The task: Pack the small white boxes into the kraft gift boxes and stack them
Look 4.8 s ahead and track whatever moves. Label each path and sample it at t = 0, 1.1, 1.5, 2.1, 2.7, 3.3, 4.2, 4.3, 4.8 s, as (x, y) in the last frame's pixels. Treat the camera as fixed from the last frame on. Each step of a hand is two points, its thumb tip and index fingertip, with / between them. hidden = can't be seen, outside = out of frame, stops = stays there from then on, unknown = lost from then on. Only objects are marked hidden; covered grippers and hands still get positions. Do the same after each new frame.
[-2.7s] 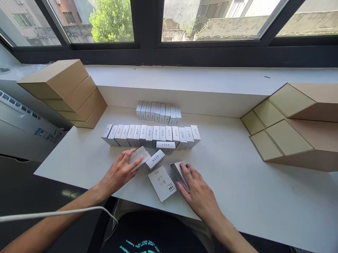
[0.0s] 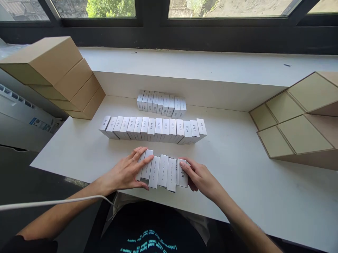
pair of small white boxes: (145, 164) (149, 162) (150, 167) (132, 97) (142, 98) (131, 96) hidden hidden hidden
small white box: (154, 172) (158, 169) (158, 172) (136, 98) (148, 99) (137, 98) hidden hidden hidden
small white box: (163, 171) (166, 169) (168, 172) (195, 106) (186, 103) (189, 103) hidden hidden hidden
small white box: (172, 174) (175, 174) (175, 174) (201, 107) (190, 104) (196, 104) hidden hidden hidden
small white box: (182, 173) (181, 174) (192, 142) (205, 108) (194, 104) (203, 104) hidden hidden hidden
long row of small white boxes: (153, 129) (153, 129) (153, 129) (153, 129) (153, 129) (157, 126) (169, 86) stops
left hand: (148, 187)/(155, 155) (154, 183)/(164, 154) (153, 186)/(165, 156) (136, 105)/(137, 86) (145, 104)/(144, 93) (111, 132)/(109, 121) (132, 86)/(127, 87) (135, 80)/(131, 84) (127, 73)/(132, 88)
right hand: (178, 159)/(174, 164) (173, 196)/(169, 156) (174, 185)/(164, 159) (196, 114)/(198, 95) (186, 109)/(193, 97) (200, 140)/(202, 128) (208, 91)/(218, 98) (203, 85)/(208, 94) (221, 86)/(210, 92)

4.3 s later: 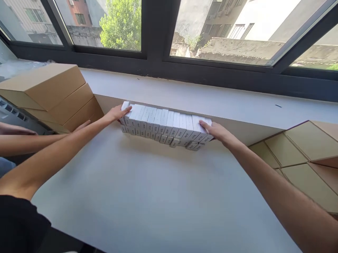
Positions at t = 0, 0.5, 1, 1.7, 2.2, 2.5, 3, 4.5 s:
left hand: (132, 106)/(127, 108) (125, 99)/(128, 111) unknown
right hand: (199, 118)/(203, 126) (216, 123)/(205, 125) (217, 138)/(215, 131) (183, 159)/(176, 157) (197, 159)/(191, 159) (240, 140)/(217, 129) (217, 170)/(215, 157) (232, 220)/(226, 168)

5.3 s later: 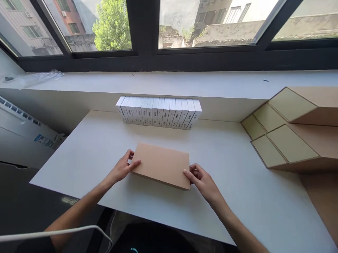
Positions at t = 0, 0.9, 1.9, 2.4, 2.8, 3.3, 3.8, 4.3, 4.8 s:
kraft gift box: (161, 166) (158, 176) (168, 178) (168, 179) (170, 172) (169, 172) (170, 176) (169, 179) (168, 173)
small white box: (198, 109) (198, 109) (199, 111) (229, 124) (162, 175) (165, 184) (179, 188) stops
small white box: hidden hidden hidden (188, 124) (188, 124) (188, 124) (188, 124) (202, 124) (183, 171)
left hand: (138, 158)/(134, 157) (134, 165)/(134, 158) (152, 136)/(150, 134) (151, 135)/(151, 134) (150, 133)/(149, 132) (151, 133)/(150, 130) (151, 135)/(150, 133) stops
right hand: (185, 167)/(190, 173) (190, 197)/(185, 199) (195, 115)/(201, 109) (235, 128)/(242, 119) (169, 172)/(172, 165) (166, 183)/(160, 176) (197, 128)/(193, 131) (207, 125)/(210, 120) (197, 179)/(186, 167)

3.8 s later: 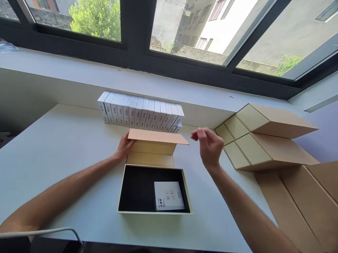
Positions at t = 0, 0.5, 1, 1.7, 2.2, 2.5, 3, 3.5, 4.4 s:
small white box: (178, 127) (188, 129) (178, 180) (165, 199) (171, 197) stops
small white box: (180, 112) (180, 112) (180, 112) (180, 112) (180, 112) (181, 113) (200, 123) (135, 195) (135, 197)
right hand: (191, 133)/(185, 135) (193, 130)/(194, 125) (192, 188)/(186, 177) (152, 217)/(155, 203) (197, 123)/(194, 123) (176, 120)/(182, 109) (208, 124)/(210, 122) (146, 186)/(147, 186) unknown

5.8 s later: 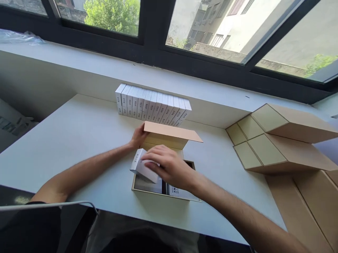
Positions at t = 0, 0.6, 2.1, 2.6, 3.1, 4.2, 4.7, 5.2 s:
kraft gift box: (166, 171) (167, 169) (142, 170) (80, 108) (72, 102) stops
kraft gift box: (293, 124) (293, 124) (293, 124) (293, 124) (293, 124) (308, 129) (311, 118) (182, 157)
small white box: (145, 166) (152, 175) hidden hidden hidden hidden hidden hidden
left hand: (152, 129)/(150, 128) (153, 128)/(151, 125) (134, 216)/(146, 179) (78, 115)/(77, 103) (81, 98)/(73, 89) (200, 163)/(210, 165) (287, 105)/(263, 107) (158, 162)/(140, 150)
right hand: (142, 171)/(138, 164) (158, 183)/(149, 170) unknown

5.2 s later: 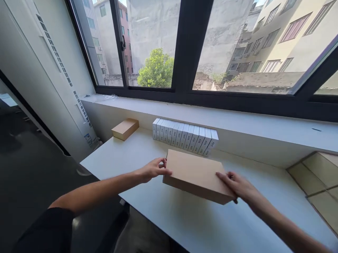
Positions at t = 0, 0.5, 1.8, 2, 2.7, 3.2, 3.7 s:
kraft gift box: (198, 176) (187, 192) (195, 201) (191, 201) stops
small white box: (214, 138) (214, 138) (226, 145) (239, 156) (169, 203) stops
small white box: hidden hidden (206, 151) (206, 151) (206, 151) (209, 150) (243, 156)
left hand: (175, 172)/(164, 165) (162, 198)/(165, 190) (176, 166)/(178, 166) (173, 165)/(177, 165) (171, 163)/(174, 164) stops
right hand: (214, 167)/(225, 177) (212, 198)/(212, 201) (233, 143)/(232, 143) (251, 152)/(250, 152) (190, 177)/(183, 174) (207, 150)/(209, 146) (250, 166)/(257, 154)

